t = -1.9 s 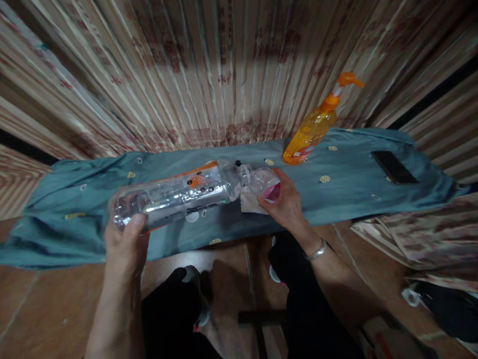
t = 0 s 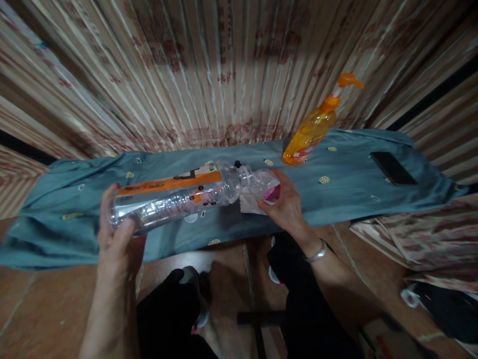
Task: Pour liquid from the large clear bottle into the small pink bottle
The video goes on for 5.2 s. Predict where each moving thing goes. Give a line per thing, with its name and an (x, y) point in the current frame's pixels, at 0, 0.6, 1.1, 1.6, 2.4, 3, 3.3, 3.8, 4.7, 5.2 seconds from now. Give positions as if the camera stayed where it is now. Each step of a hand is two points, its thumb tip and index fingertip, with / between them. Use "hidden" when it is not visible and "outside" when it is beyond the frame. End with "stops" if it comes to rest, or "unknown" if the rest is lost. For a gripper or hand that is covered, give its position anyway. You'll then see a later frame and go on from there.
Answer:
left hand: (141, 220)/(117, 185) (143, 218)/(113, 185) (144, 219)/(111, 184) (141, 220)/(109, 185) (139, 219)/(107, 182) stops

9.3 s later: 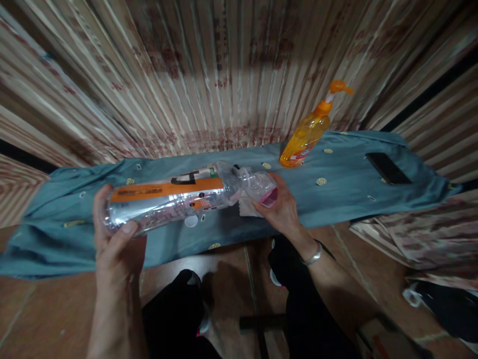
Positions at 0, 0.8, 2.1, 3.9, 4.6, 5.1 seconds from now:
large clear bottle with orange and silver label: (170, 198) (167, 202) (160, 202) stops
left hand: (143, 222)/(109, 187) (142, 226)/(113, 190) (137, 230)/(102, 188) stops

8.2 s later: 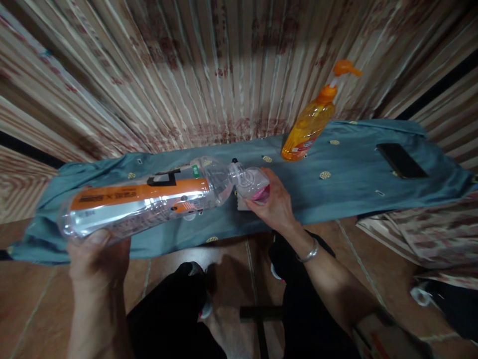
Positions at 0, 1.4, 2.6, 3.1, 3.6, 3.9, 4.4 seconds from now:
large clear bottle with orange and silver label: (147, 197) (149, 195) (151, 196) (151, 195) (152, 194) (155, 194) (157, 195)
left hand: (115, 225)/(91, 193) (119, 225)/(58, 181) (122, 221)/(73, 180) (124, 220)/(80, 180) (124, 223)/(76, 179) (130, 221)/(77, 173) (133, 223)/(74, 173)

